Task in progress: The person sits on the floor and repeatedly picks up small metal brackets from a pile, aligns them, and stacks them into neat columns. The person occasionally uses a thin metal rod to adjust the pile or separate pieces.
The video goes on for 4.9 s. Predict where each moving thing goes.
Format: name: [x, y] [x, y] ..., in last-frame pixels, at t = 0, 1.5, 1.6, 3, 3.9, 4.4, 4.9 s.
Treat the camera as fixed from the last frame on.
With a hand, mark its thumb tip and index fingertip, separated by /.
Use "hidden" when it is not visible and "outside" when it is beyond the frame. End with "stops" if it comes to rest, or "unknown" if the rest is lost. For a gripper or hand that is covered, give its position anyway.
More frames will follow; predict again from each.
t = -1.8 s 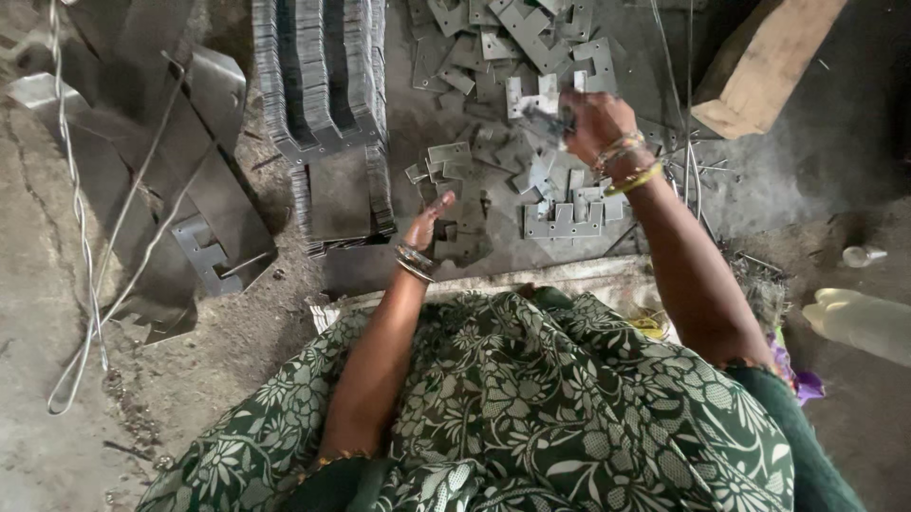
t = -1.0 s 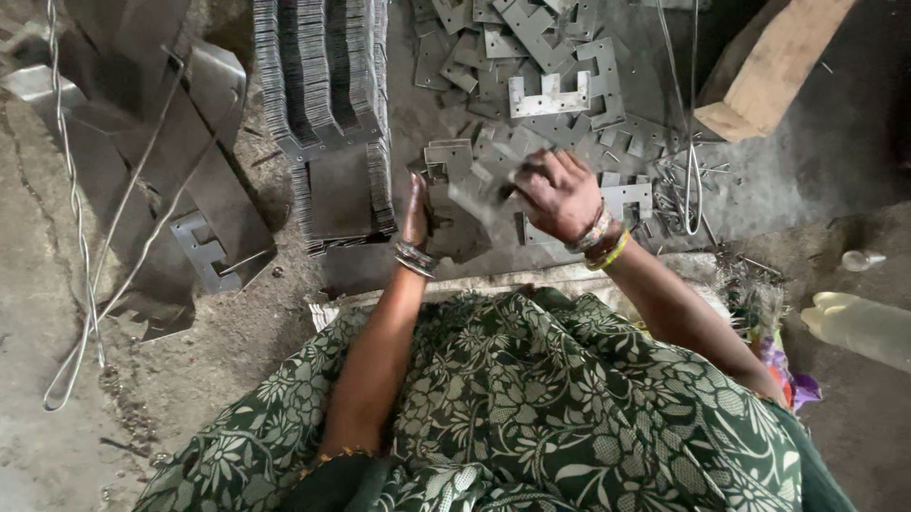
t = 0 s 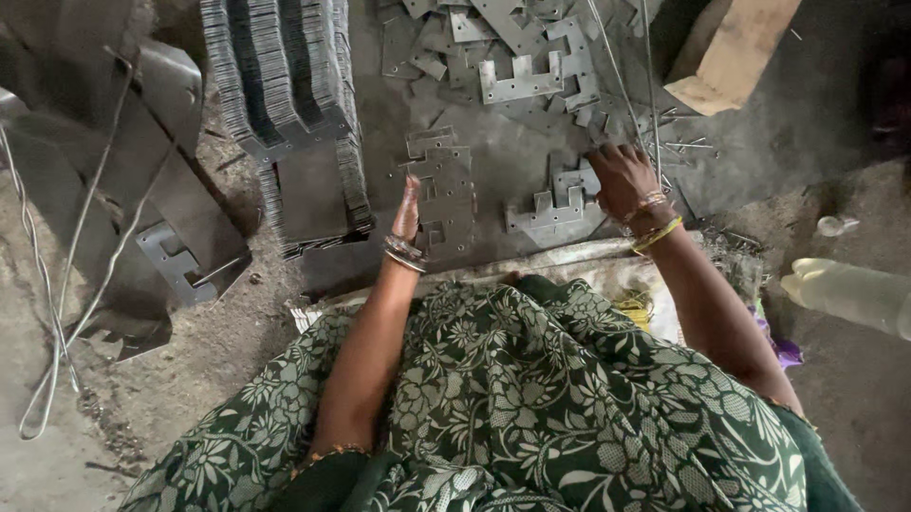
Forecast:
E-shaped metal plate: [544, 215] [534, 196] [534, 197] hidden hidden hidden hidden
E-shaped metal plate: hidden hidden hidden hidden [592, 128] [585, 131] [560, 232]
left hand: [408, 161]/[441, 156] [438, 171]/[451, 167] [440, 172]/[462, 170] [418, 170]/[432, 159] [425, 172]/[431, 164] [424, 175]/[439, 166] [409, 187]/[446, 190]
right hand: [603, 188]/[587, 154] [517, 204]/[513, 186] [518, 199]/[520, 187] [558, 173]/[564, 141] [596, 145]/[599, 94] [577, 138]/[589, 128] [568, 229]/[563, 217]

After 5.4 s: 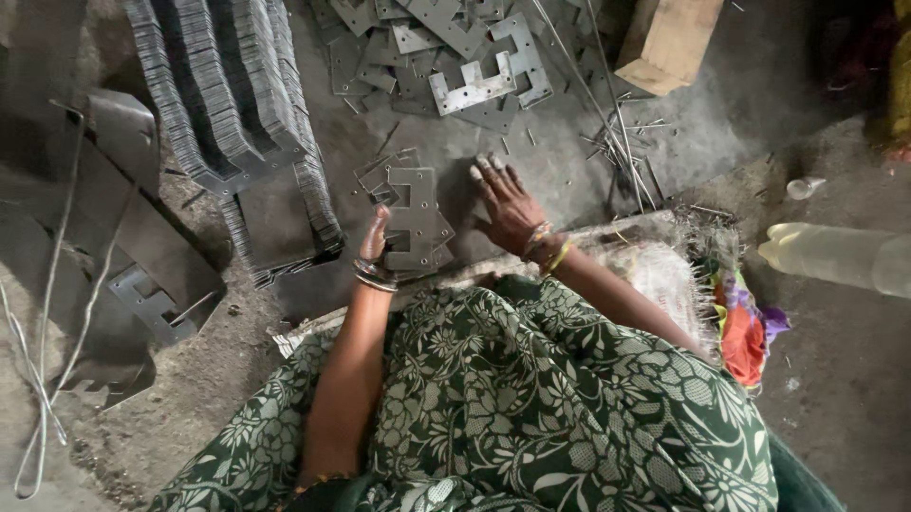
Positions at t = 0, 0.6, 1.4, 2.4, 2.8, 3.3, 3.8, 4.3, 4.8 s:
stack of E-shaped metal plates: [416, 218] [464, 185] [465, 200] [478, 218] [481, 214] [478, 205] [296, 219] [305, 189] hidden
left hand: [380, 200]/[410, 199] [459, 212]/[449, 185] [403, 170]/[433, 147] [429, 190]/[442, 165] [479, 233]/[445, 170] [440, 232]/[445, 159] [276, 262]/[234, 177] [295, 225]/[252, 169] [261, 237]/[169, 138]
right hand: [487, 211]/[492, 167] [479, 221]/[507, 153] [483, 220]/[500, 163] [503, 235]/[516, 176] [504, 236]/[515, 177] [499, 224]/[503, 175] [342, 235]/[321, 179] [333, 218]/[350, 143] [490, 152]/[517, 119]

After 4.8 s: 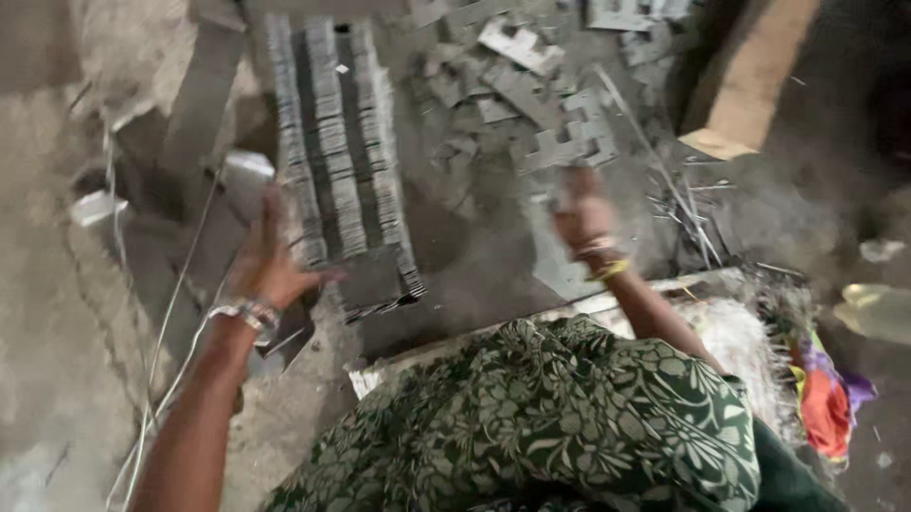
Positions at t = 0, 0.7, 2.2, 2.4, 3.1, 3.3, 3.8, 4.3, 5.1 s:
thin bent metal rod: [662, 171] [660, 123] hidden hidden outside outside [560, 72] [605, 149] [688, 124]
left hand: [341, 277]/[280, 189] [398, 305]/[412, 257] [403, 333]/[404, 302] [407, 335]/[406, 306] [429, 303]/[422, 278] [436, 298]/[427, 274] [443, 297]/[436, 273] [442, 292]/[431, 272] [420, 288]/[422, 263]
right hand: [548, 205]/[575, 175] [671, 200]/[689, 186] unknown

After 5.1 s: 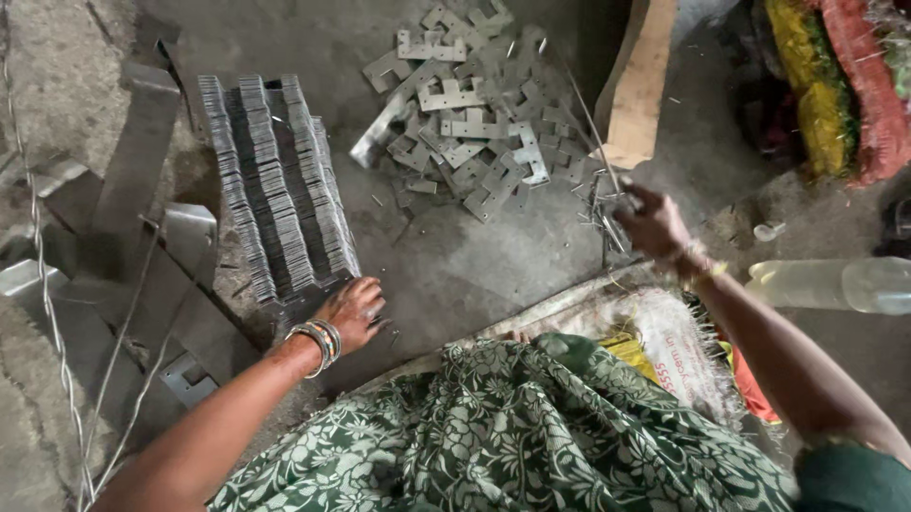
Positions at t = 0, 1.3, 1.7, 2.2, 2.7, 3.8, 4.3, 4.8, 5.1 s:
thin bent metal rod: [598, 142] [600, 113] [602, 127] [576, 112] [590, 147] stops
small stack of E-shaped metal plates: hidden hidden hidden hidden hidden [440, 237] [463, 263] [454, 274] [457, 276]
left hand: [381, 325]/[380, 301] [377, 325]/[369, 305] [377, 328]/[370, 308] [427, 312]/[419, 283] [360, 156]/[346, 126] [443, 239]/[431, 237] [467, 273]/[455, 257] [480, 287]/[450, 255] [484, 289]/[450, 262]
right hand: [619, 211]/[627, 180] [598, 201]/[608, 175] [608, 226]/[622, 197] [560, 215]/[573, 191] [526, 188]/[543, 162] [487, 170]/[456, 132] [528, 175]/[527, 159] [507, 201]/[523, 165] [520, 207]/[536, 179]

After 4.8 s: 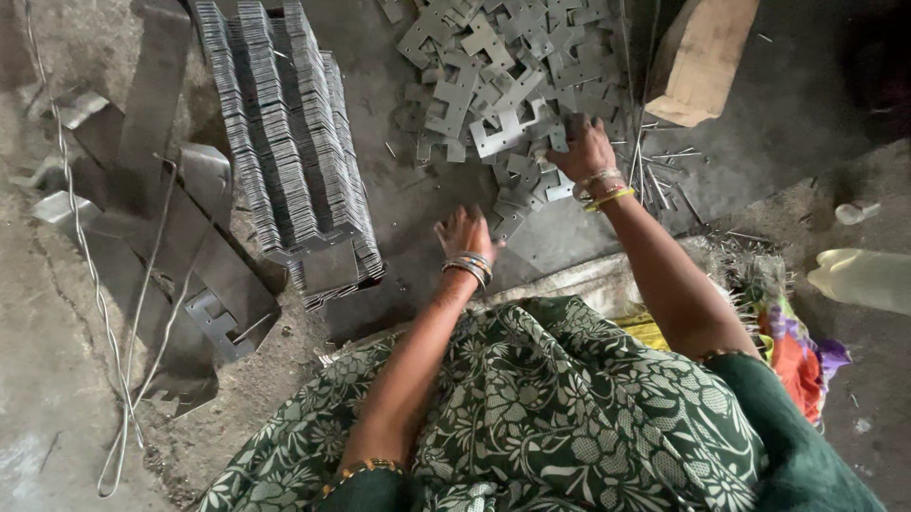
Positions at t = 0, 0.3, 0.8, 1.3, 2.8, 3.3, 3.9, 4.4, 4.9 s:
small stack of E-shaped metal plates: [477, 228] [481, 229] [465, 219] [457, 214] [467, 215] [468, 218] [455, 221] [466, 222] [458, 226]
left hand: [503, 242]/[475, 207] [507, 245]/[474, 214] [462, 191]/[453, 171] [447, 194]/[459, 187] [428, 198]/[450, 194] [435, 201]/[456, 198] [448, 217]/[464, 208] [436, 206]/[465, 198] [439, 212]/[461, 204]
right hand: [541, 152]/[565, 111] [555, 160]/[578, 129] [539, 194]/[532, 178] [530, 177]/[523, 161] [533, 181]/[526, 159] [537, 168]/[523, 147] [542, 188]/[535, 162] [524, 173]/[525, 153] [539, 191]/[531, 173]

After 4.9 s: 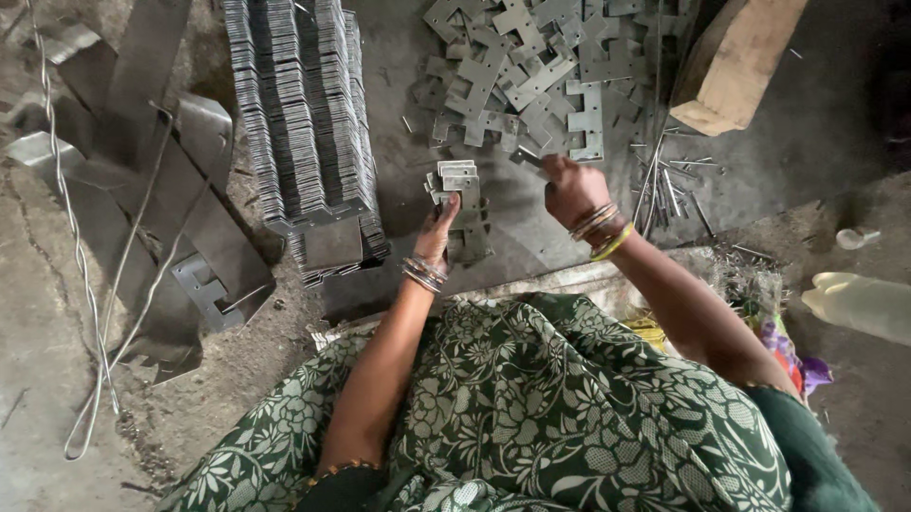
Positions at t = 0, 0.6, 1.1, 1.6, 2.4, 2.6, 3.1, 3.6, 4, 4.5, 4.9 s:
small stack of E-shaped metal plates: [461, 210] [446, 228] [446, 219] [461, 227] [454, 228] [457, 223] [447, 222] [454, 223] [449, 216] [447, 215] [459, 214]
left hand: [444, 194]/[466, 188] [423, 214]/[442, 212] [411, 208]/[444, 204] [440, 208]/[459, 203] [413, 229]/[415, 195] [410, 212]/[423, 181] [406, 202]/[415, 190] [413, 203]/[422, 172] [417, 202]/[443, 198] [421, 201]/[451, 192] [426, 197]/[459, 193]
right hand: [547, 184]/[540, 164] [485, 106]/[457, 71] [485, 162]/[478, 131] [567, 109]/[591, 87] [553, 112]/[545, 95] [527, 152]/[525, 128] [515, 102]/[533, 76] [499, 140]/[483, 121] [508, 162]/[499, 132] [523, 153]/[521, 131] [574, 185]/[589, 185]

